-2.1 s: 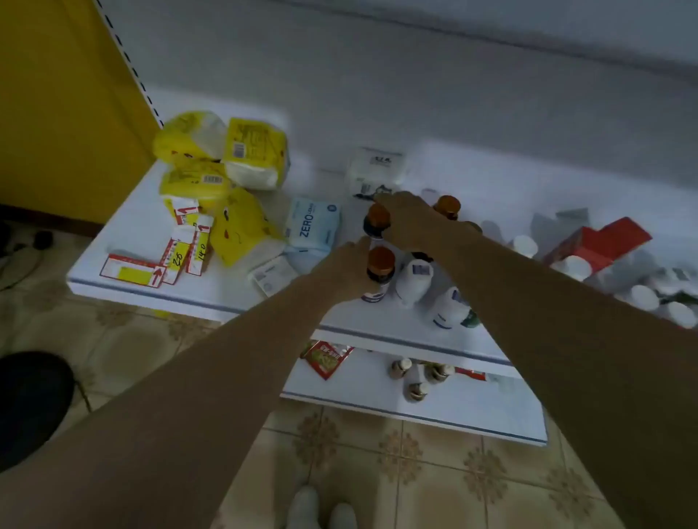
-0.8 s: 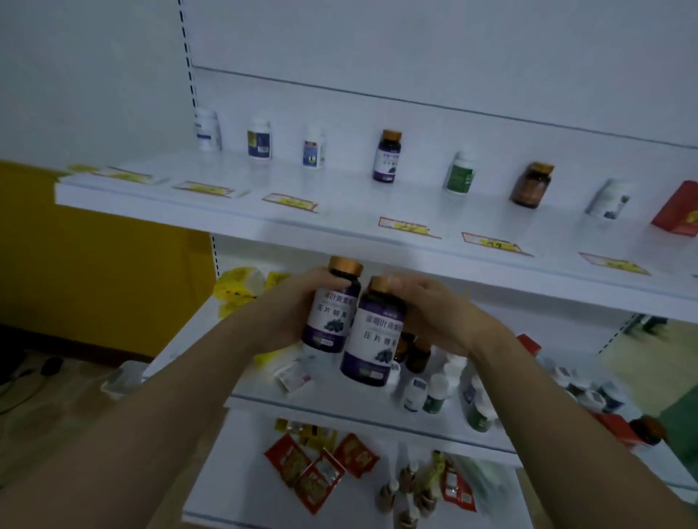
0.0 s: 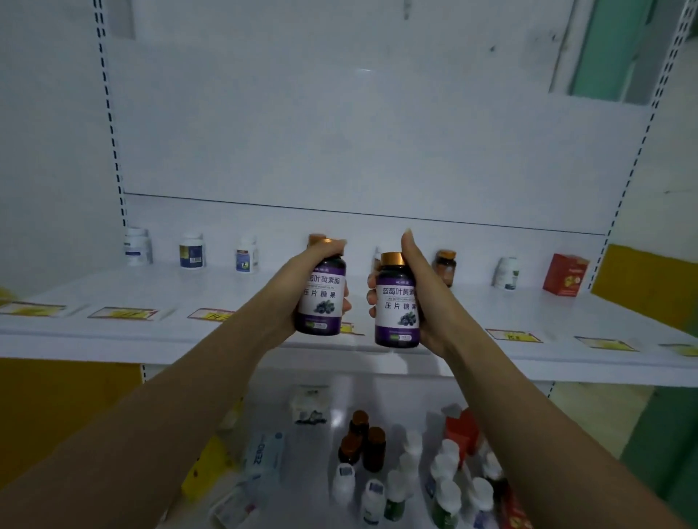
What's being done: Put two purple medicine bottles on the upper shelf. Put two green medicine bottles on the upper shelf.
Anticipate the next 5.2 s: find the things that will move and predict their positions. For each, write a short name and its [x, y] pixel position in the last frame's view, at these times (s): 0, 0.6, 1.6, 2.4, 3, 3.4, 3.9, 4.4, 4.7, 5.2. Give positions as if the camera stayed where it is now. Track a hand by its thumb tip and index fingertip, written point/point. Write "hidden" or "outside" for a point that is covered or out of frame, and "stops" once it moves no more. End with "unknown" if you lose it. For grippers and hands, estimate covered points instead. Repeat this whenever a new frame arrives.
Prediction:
purple medicine bottle with orange cap: [322, 289] [312, 261] stops
purple medicine bottle with orange cap: [397, 301] [355, 262] [339, 261] stops
green-labelled medicine bottle with white cap: [395, 496] [395, 496] [395, 496] [395, 496] [395, 496] [395, 496] [395, 496] [395, 496] [395, 496] [414, 504]
left hand: [348, 248]/[349, 269] [330, 259]/[323, 238] [330, 263]/[322, 248] [328, 269]/[315, 256] [319, 288]/[306, 268] [352, 309]/[332, 285] [498, 440]/[462, 403] [420, 500]/[406, 487] [402, 490]/[388, 465] [420, 498]/[410, 473]
right hand: [401, 234]/[367, 269] [346, 241]/[344, 232] [331, 248]/[344, 241] [331, 251]/[344, 239] [352, 275]/[354, 255] [392, 301]/[395, 281] [527, 453]/[515, 425] [488, 507]/[476, 487] [448, 501]/[447, 475] [455, 502]/[452, 482]

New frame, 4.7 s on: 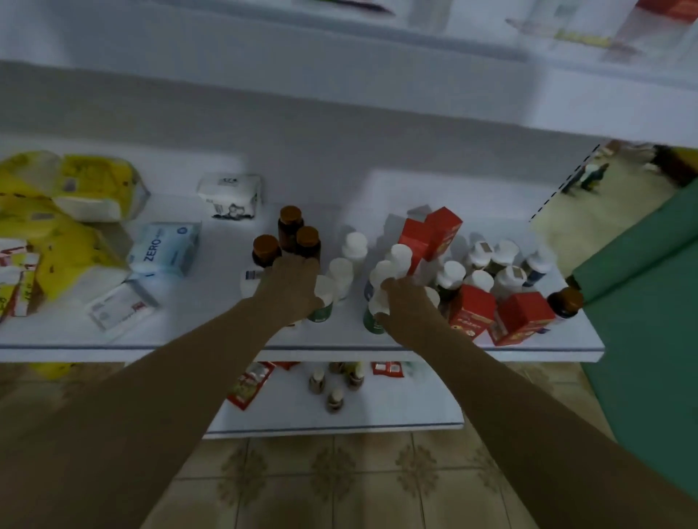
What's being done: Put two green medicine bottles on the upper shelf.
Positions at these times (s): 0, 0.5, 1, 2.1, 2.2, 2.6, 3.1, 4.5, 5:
green-labelled medicine bottle with white cap: [322, 299] [335, 312] [378, 385] hidden hidden hidden outside outside outside
green-labelled medicine bottle with white cap: [375, 314] [378, 325] [482, 374] hidden hidden hidden outside outside outside
left hand: [320, 299]/[310, 271] [341, 308]/[336, 280] [432, 334]/[393, 307] unknown
right hand: [376, 312]/[384, 284] [382, 315]/[387, 293] [511, 343]/[491, 301] unknown

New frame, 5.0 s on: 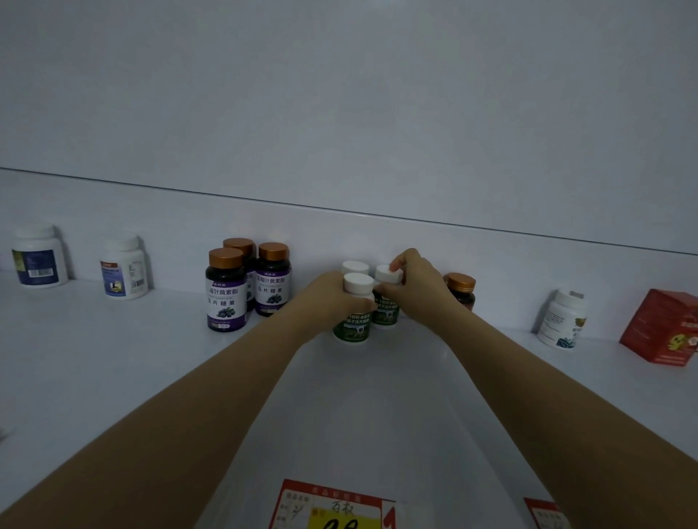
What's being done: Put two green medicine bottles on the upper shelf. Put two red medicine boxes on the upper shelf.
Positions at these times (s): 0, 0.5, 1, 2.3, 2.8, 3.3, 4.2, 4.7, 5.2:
left hand: [375, 305]/[370, 292] [373, 326]/[353, 307] [366, 386]/[334, 344] outside unknown
right hand: [375, 280]/[390, 266] [383, 291]/[399, 277] [412, 365]/[420, 339] outside outside outside unknown

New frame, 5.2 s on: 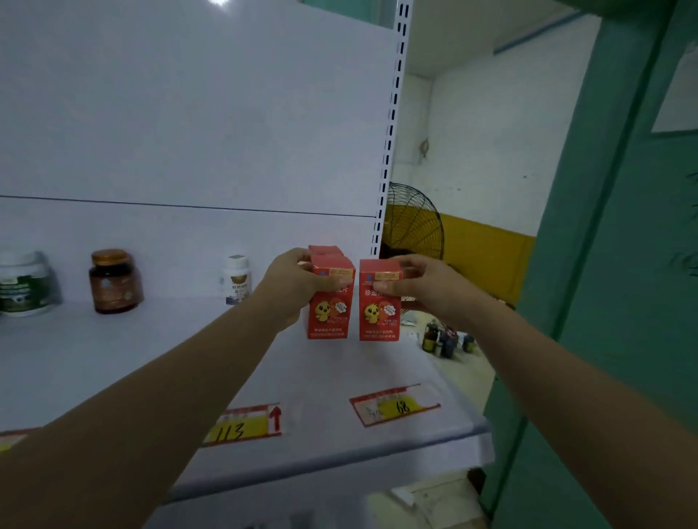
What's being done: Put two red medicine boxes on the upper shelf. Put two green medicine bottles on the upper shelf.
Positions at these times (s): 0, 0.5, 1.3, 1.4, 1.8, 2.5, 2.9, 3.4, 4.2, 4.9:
red medicine box with yellow chick: [380, 300] [361, 281] [357, 275] [357, 274] [360, 279] stops
left hand: [348, 283]/[329, 264] [351, 295]/[334, 269] [349, 295]/[332, 272] [350, 296]/[332, 275] [339, 294]/[311, 277] outside unknown
right hand: [373, 286]/[379, 266] [357, 275]/[360, 261] [348, 279]/[359, 253] [347, 279]/[359, 252] [358, 282]/[373, 268] outside/[236, 454] outside outside outside outside

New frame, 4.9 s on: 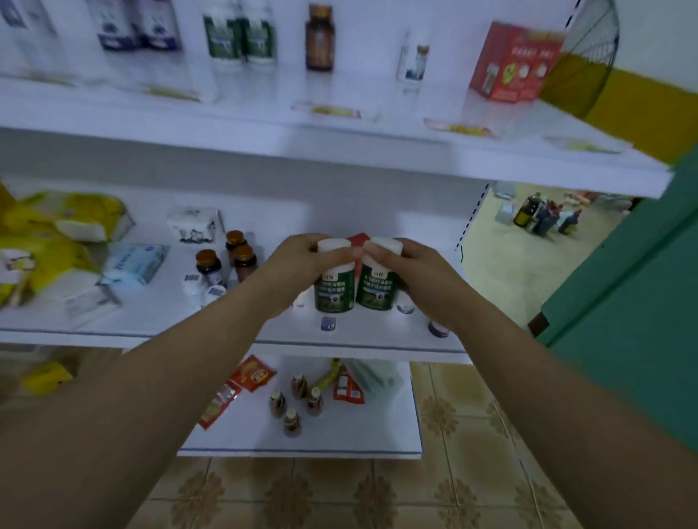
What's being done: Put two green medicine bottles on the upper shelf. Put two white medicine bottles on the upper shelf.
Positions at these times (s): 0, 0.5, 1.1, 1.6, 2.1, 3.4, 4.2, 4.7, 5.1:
green-labelled medicine bottle with white cap: [335, 276] [167, 32] outside [178, 7] [209, 29] [216, 31] stops
green-labelled medicine bottle with white cap: [378, 274] [328, 47] outside [233, 3] [255, 38] stops
left hand: [362, 248]/[355, 250] outside outside [197, 0]/outside [225, 40]/[214, 15] [199, 46]/[192, 30] [131, 91]/[134, 61] [156, 301]/[157, 280] [177, 299]/[169, 272]
right hand: [366, 245]/[363, 248] outside outside outside [238, 34]/[258, 26] [249, 48]/[274, 39] [178, 115]/[200, 104] [243, 313]/[256, 283] [202, 314]/[230, 278]

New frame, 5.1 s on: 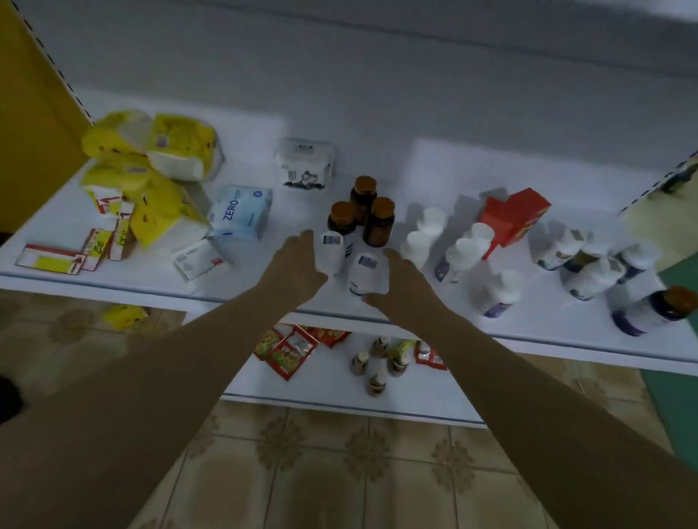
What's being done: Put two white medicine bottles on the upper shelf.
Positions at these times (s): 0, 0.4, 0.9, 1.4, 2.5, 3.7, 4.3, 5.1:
white medicine bottle with barcode on cap: [329, 252] [333, 251] [309, 271] hidden hidden outside outside outside
white medicine bottle with barcode on cap: [368, 274] [363, 271] [382, 256] hidden hidden outside outside outside
left hand: [325, 272]/[308, 233] [341, 254]/[330, 236] [341, 199]/[331, 214] unknown
right hand: [360, 294]/[384, 246] [353, 267]/[368, 252] [375, 212]/[374, 202] unknown

